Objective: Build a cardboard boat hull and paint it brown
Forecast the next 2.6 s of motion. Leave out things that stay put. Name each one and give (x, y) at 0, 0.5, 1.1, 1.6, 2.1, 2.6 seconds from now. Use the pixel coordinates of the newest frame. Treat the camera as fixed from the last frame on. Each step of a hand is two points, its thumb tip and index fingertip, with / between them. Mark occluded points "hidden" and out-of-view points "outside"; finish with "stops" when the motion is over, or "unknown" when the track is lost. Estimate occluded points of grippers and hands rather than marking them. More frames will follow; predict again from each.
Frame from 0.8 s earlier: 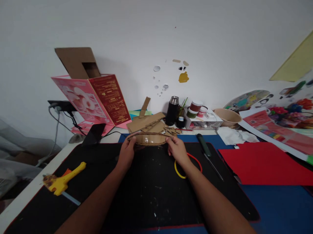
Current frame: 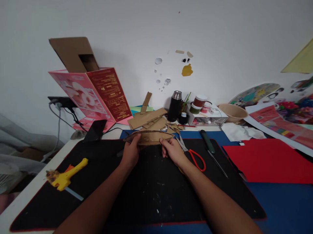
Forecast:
cardboard boat hull: (149, 138) (150, 139) (149, 139) (149, 144) (155, 151) (155, 153)
left hand: (142, 133)/(141, 133) (141, 134)/(140, 134) (140, 134)/(139, 132) (138, 134)/(138, 136) (142, 140)/(143, 143) (143, 138)/(144, 140)
right hand: (159, 138)/(163, 153) (160, 139)/(166, 152) (164, 134)/(164, 142) (167, 138)/(168, 145) (172, 141)/(173, 147) (184, 133)/(185, 139)

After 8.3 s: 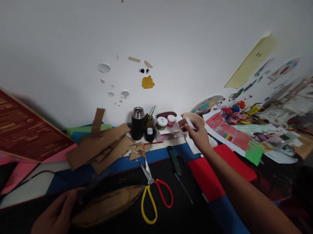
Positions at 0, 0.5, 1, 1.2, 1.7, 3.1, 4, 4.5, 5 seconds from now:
brown paint jar: hidden (133, 179) (125, 180) (126, 180) (125, 182) (126, 184) stops
white jar lid: hidden (130, 175) (121, 177) (122, 176) (119, 179) (122, 181) stops

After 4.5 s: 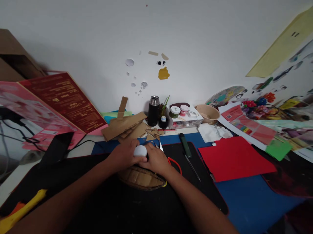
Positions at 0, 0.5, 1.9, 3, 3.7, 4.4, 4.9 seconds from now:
brown paint jar: (142, 156) (143, 157) (143, 157) (154, 143) (170, 133) stops
white jar lid: (140, 151) (140, 152) (140, 153) (132, 146) (139, 151) (162, 147) (188, 131)
left hand: (143, 159)/(141, 147) (142, 159)/(142, 149) (141, 159)/(143, 151) (134, 140)/(136, 147) (144, 145)/(143, 151) (168, 148)/(164, 151) (193, 136)/(187, 131)
right hand: (138, 162)/(142, 151) (139, 163)/(142, 151) (137, 163)/(142, 151) (148, 152)/(153, 137) (167, 140)/(173, 132) (181, 143)/(181, 135) (185, 153)/(185, 147)

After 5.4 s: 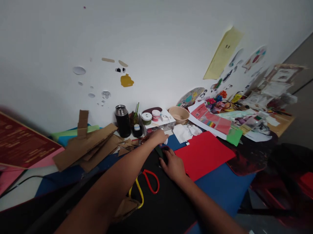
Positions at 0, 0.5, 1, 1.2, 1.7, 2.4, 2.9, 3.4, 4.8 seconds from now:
green-handled paintbrush: hidden hidden (136, 109) (134, 111) (128, 103) (130, 108) hidden hidden (156, 133)
left hand: (169, 140)/(165, 137) (150, 115)/(150, 113) (137, 113)/(135, 114) (137, 106)/(133, 107) (127, 91)/(123, 95) (133, 98)/(129, 101) (136, 105)/(134, 109) (157, 127)/(155, 130) (114, 161)/(117, 154)
right hand: (162, 158)/(162, 152) (162, 158)/(162, 151) (162, 157)/(163, 151) (162, 157)/(162, 151) (162, 157)/(163, 151) (160, 143)/(158, 143) (138, 121)/(141, 116) (147, 135)/(145, 138) (150, 134)/(149, 139)

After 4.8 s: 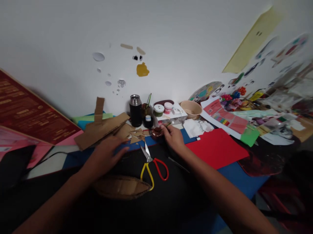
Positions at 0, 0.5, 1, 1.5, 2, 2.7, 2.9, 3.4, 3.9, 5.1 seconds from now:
cardboard boat hull: (121, 187) (122, 189) (122, 170) (122, 172) (122, 171) (122, 172) (122, 171) (123, 171) (120, 174) (117, 173)
green-handled paintbrush: (168, 125) (167, 127) (170, 127) (170, 128) (171, 131) (177, 130) (177, 128) (178, 130) (178, 131) (133, 163)
left hand: (128, 147)/(130, 141) (108, 180)/(111, 178) (108, 166)/(109, 166) (107, 168)/(108, 168) (108, 169)/(108, 169) (108, 169)/(109, 169) (108, 169)/(109, 169) (108, 169)/(109, 167) (106, 182)/(109, 166) (107, 177)/(109, 167)
right hand: (162, 126)/(160, 130) (164, 125)/(162, 129) (166, 125)/(163, 129) (168, 125)/(166, 131) (169, 128)/(166, 134) (174, 126)/(170, 130) (175, 124)/(170, 128) (176, 125)/(171, 130) (176, 126)/(173, 131) (126, 160)/(126, 168)

